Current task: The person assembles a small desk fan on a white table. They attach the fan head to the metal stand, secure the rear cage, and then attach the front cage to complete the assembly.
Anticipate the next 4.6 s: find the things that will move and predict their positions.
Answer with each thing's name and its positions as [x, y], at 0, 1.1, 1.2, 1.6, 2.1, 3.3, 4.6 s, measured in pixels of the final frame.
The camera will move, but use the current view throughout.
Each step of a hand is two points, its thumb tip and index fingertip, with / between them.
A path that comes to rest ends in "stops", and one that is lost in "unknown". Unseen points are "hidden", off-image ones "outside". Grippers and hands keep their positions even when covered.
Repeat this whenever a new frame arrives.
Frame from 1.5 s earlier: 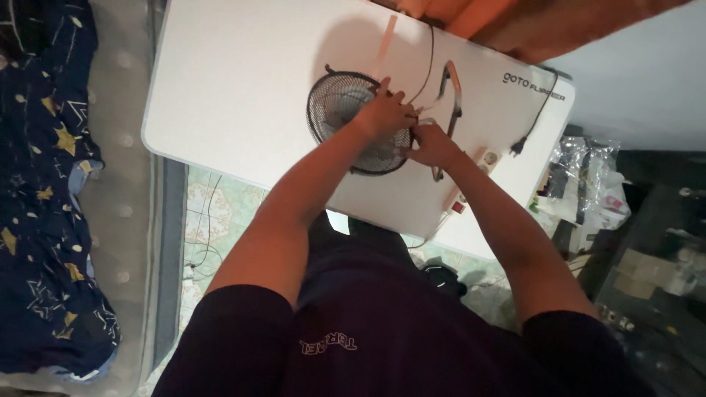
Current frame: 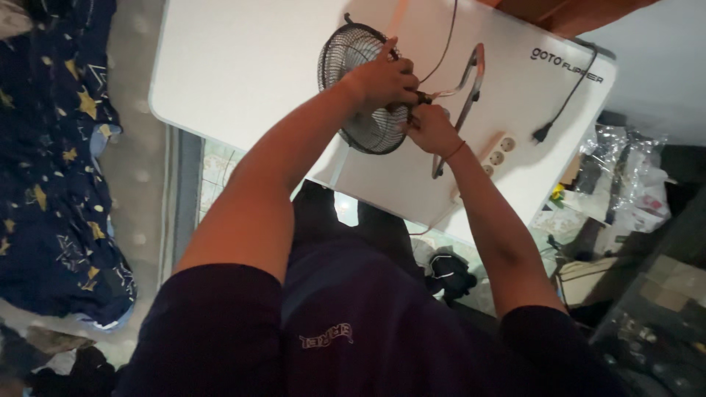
black desk fan with metal stand: [384, 90] [378, 96] [376, 96] [371, 91] [388, 90] [401, 87] [398, 75]
round black wire front cage: [362, 93] [363, 103] [362, 103] [360, 101] [378, 107] [393, 104] [395, 89]
left hand: [380, 107]/[414, 102] [373, 113]/[416, 87] [373, 111]/[414, 86] [374, 112]/[416, 79] [394, 116]/[424, 65] [331, 115]/[330, 114] [336, 89]/[339, 68]
right hand: [400, 130]/[417, 127] [400, 120]/[419, 103] [404, 119]/[420, 108] [424, 106]/[425, 105] [447, 83]/[448, 90] [427, 102]/[454, 91] [351, 139]/[376, 94]

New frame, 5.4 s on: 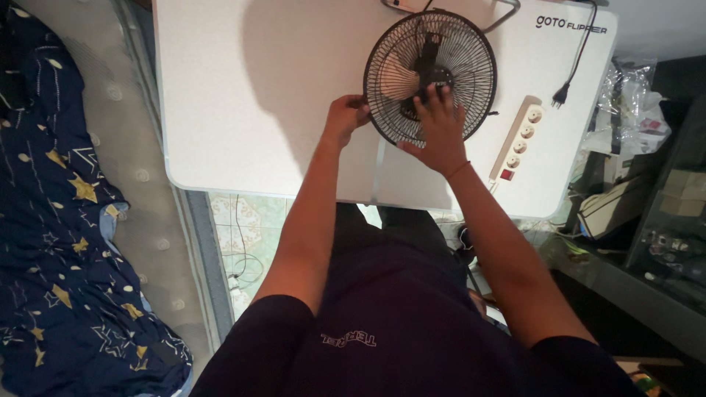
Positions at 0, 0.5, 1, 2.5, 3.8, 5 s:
black desk fan with metal stand: [430, 66] [429, 74] [429, 75] [426, 91] [436, 83] [424, 67]
round black wire front cage: [432, 79] [430, 87] [426, 89] [432, 102] [436, 97] [429, 77]
left hand: [367, 107]/[368, 100] [365, 109]/[364, 103] [362, 114]/[362, 105] [361, 135]/[372, 76] [369, 120]/[359, 107] [413, 89]/[381, 77]
right hand: [399, 144]/[421, 97] [494, 122]/[492, 114] [486, 128]/[492, 120] [449, 113]/[480, 129] [452, 126]/[468, 144] [364, 72]/[377, 47]

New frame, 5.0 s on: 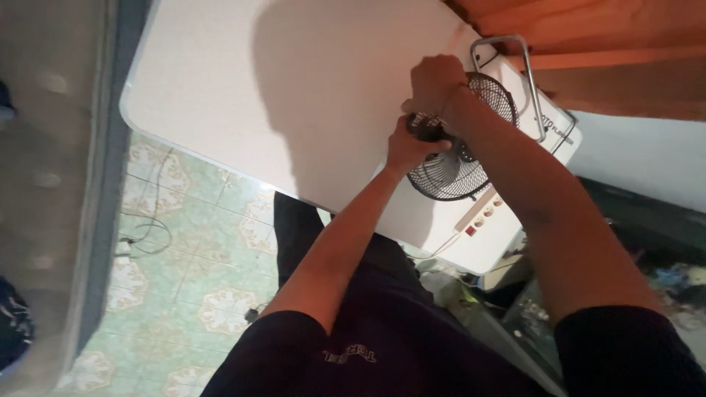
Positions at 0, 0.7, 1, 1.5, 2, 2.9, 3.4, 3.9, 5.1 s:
black desk fan with metal stand: [463, 130] [465, 146] [467, 149] [462, 147] [465, 139] [461, 138] [461, 134] [459, 140] [455, 142]
round black wire front cage: [463, 140] [466, 154] [467, 158] [460, 159] [462, 149] [458, 146] [454, 145] [449, 149] [448, 148]
left hand: [447, 144]/[416, 117] [453, 152]/[430, 118] [454, 154]/[432, 117] [443, 155]/[420, 118] [405, 115]/[417, 115] [400, 117]/[415, 123] [401, 118]/[397, 115] [431, 136]/[404, 126] [385, 172]/[382, 163]
right hand: [409, 108]/[430, 91] [431, 103]/[444, 91] [437, 101]/[451, 90] [439, 97]/[450, 93] [437, 102]/[441, 92] [499, 104]/[507, 103] [513, 133]/[506, 143] [507, 138]/[504, 146] [497, 160]/[500, 154]

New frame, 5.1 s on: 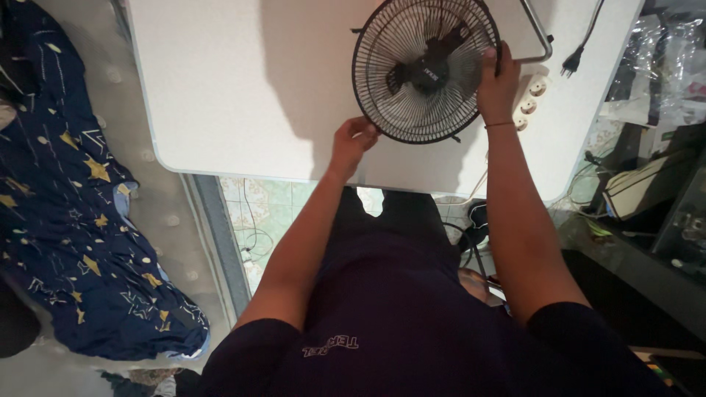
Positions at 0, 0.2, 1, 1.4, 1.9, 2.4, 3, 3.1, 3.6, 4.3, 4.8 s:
round black wire front cage: [428, 71] [427, 71] [424, 64] [422, 63] [416, 72] stops
left hand: [371, 128]/[368, 119] [375, 132]/[371, 121] [370, 122]/[374, 119] [368, 120]/[370, 120] [370, 126]/[366, 124] [441, 142]/[484, 103] [443, 141]/[471, 97] [440, 138]/[470, 96] [434, 139]/[467, 97] [443, 111]/[461, 65] [370, 31]/[350, 24]
right hand: [490, 54]/[501, 43] [489, 49]/[496, 49] [486, 49]/[492, 44] [467, 124]/[465, 119] [447, 144]/[449, 140] [440, 144]/[442, 141] [444, 139]/[446, 139] [443, 139]/[445, 139] [441, 143]/[456, 122] [448, 116]/[454, 108] [454, 109]/[469, 109]

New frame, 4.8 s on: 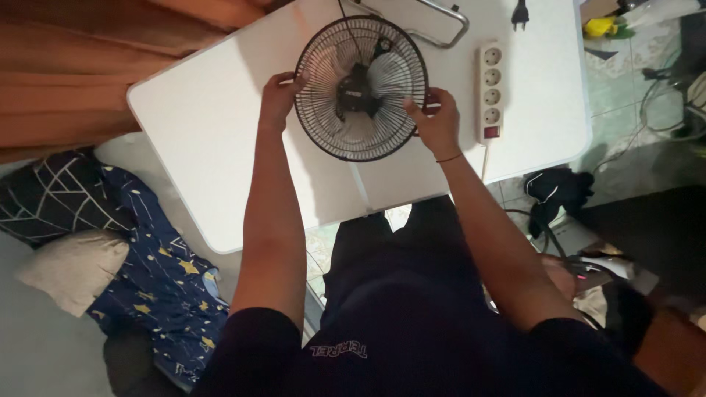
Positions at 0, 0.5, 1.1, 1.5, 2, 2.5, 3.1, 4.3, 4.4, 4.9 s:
black desk fan with metal stand: [364, 79] [368, 93] [373, 122] [369, 128] [374, 126] [375, 125] [371, 117] [375, 91] [375, 88] [370, 83]
round black wire front cage: [360, 89] [368, 111] [385, 147] [381, 150] [388, 146] [399, 138] [401, 115] [401, 73] [401, 70] [393, 66]
left hand: [306, 74]/[295, 74] [319, 112]/[302, 100] [333, 110]/[349, 109] [348, 118]/[359, 106] [360, 103]/[368, 94] [360, 96]/[364, 91] [343, 99]/[356, 95] [332, 86]/[323, 63] [332, 86]/[323, 67] [328, 88]/[338, 58]
right hand: [406, 103]/[426, 94] [408, 119]/[440, 107] [421, 144]/[442, 100] [415, 147]/[436, 102] [420, 136]/[435, 95] [345, 183]/[398, 120] [366, 162]/[372, 106] [386, 124]/[365, 74] [375, 137]/[372, 75] [358, 101]/[347, 60]

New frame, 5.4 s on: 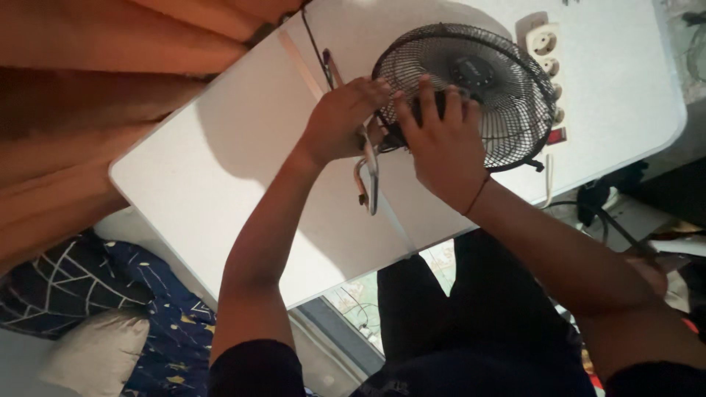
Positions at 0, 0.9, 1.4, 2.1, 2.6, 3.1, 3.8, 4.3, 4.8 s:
black desk fan with metal stand: [441, 110] [510, 126] [509, 121] [438, 167] [415, 176] [417, 179] [394, 325] stops
round black wire front cage: [468, 88] [496, 71] [503, 78] [443, 127] [433, 137] [462, 113] [468, 99] [591, 122] [655, 316]
left hand: [379, 124]/[389, 92] [406, 188]/[397, 166] [441, 88]/[395, 82] [355, 150]/[345, 127] [352, 169]/[341, 141] [358, 169]/[347, 143] [343, 199]/[358, 182] outside outside
right hand: [420, 137]/[400, 94] [576, 104]/[590, 79] [570, 110]/[591, 90] [477, 198]/[497, 173] [529, 139]/[511, 148] [589, 81]/[577, 112] [623, 33]/[602, 69] outside/[593, 56] [619, 39]/[566, 124]

